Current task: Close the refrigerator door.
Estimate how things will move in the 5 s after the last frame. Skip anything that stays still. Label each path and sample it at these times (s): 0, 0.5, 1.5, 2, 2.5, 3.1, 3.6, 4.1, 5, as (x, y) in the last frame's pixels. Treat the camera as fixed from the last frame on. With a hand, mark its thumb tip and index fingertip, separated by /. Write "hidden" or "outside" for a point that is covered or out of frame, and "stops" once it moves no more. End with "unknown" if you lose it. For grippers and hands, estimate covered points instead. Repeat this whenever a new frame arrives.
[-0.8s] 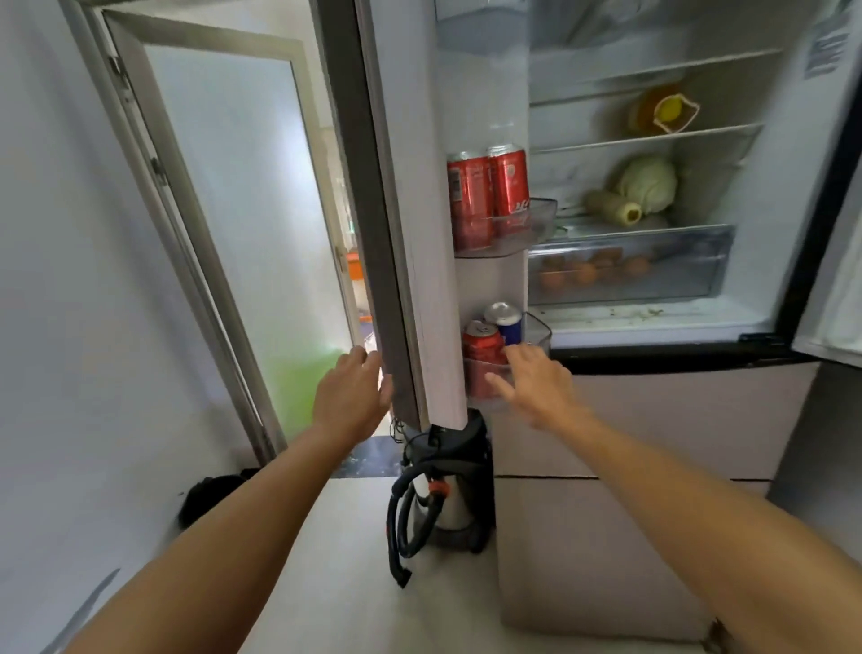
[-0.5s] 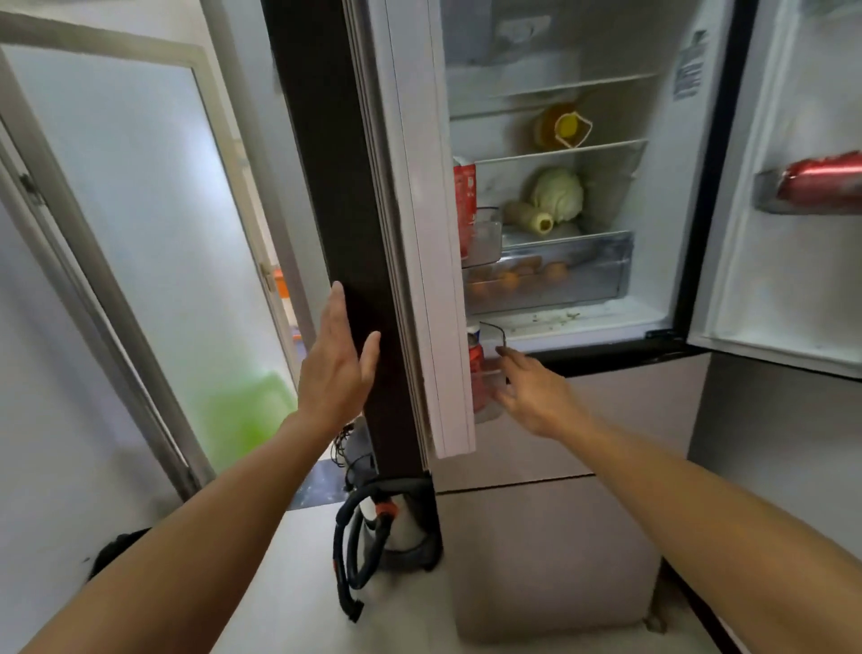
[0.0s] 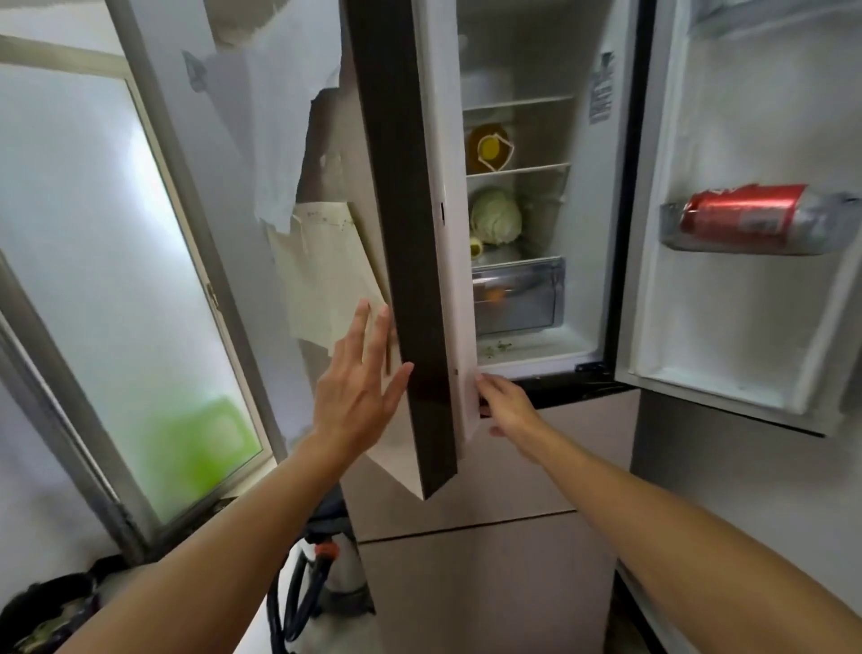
fridge door with torn white paper and cream sheet: (364, 229) (342, 211) (355, 226) (358, 222) (409, 223) stops
fridge door with cream notebook pages: (748, 209) (748, 209) (748, 209) (748, 209) (749, 184) (746, 183) (692, 198) (590, 197) (561, 213)
left hand: (412, 360)/(381, 303) (414, 312)/(414, 268) (417, 293)/(425, 262) (451, 319)/(452, 304) (657, 346)/(647, 348) (653, 357)/(642, 359) (556, 343)/(547, 346) (463, 302)/(452, 288) (495, 249)/(490, 209)
right hand: (478, 374)/(477, 369) (472, 350)/(473, 341) (467, 329)/(490, 297) (569, 342)/(585, 326) outside (861, 296)/outside (690, 351)/(756, 317) (540, 350)/(575, 296) (522, 347)/(523, 302)

